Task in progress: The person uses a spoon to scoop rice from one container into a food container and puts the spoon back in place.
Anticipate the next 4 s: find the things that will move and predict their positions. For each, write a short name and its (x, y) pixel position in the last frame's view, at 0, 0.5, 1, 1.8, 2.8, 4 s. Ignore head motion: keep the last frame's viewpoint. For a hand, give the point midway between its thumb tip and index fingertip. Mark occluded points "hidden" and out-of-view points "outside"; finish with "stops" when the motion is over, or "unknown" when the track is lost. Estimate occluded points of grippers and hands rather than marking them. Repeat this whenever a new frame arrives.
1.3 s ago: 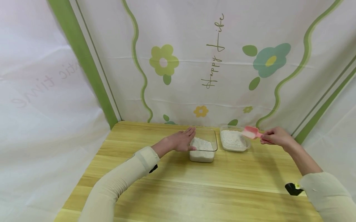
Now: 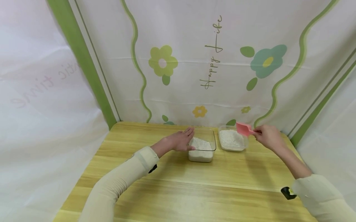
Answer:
pink plastic scoop: (248, 131) (227, 132) (212, 135) (204, 138) (205, 143) (209, 138)
right hand: (254, 135) (237, 135) (218, 137) (209, 138) (210, 142) (219, 138)

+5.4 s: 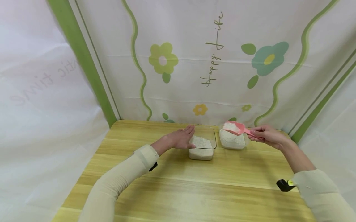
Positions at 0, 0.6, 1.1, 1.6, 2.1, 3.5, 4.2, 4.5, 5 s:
pink plastic scoop: (241, 129) (252, 134) (254, 135) (255, 136) (256, 136) (238, 129) (213, 132) (209, 134) (204, 137)
right hand: (251, 132) (261, 137) (263, 138) (263, 138) (262, 138) (248, 132) (220, 134) (214, 133) (207, 133)

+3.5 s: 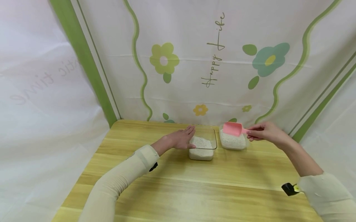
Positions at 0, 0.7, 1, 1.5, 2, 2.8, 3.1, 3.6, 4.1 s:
pink plastic scoop: (239, 129) (214, 133) (209, 134) (205, 137) stops
left hand: (196, 139) (196, 138) (196, 139) (196, 138) (197, 138) (196, 138) (190, 136) (164, 130) (157, 128)
right hand: (249, 133) (221, 135) (214, 133) (208, 133) (207, 133) (223, 126) (234, 127) (256, 125) (261, 133)

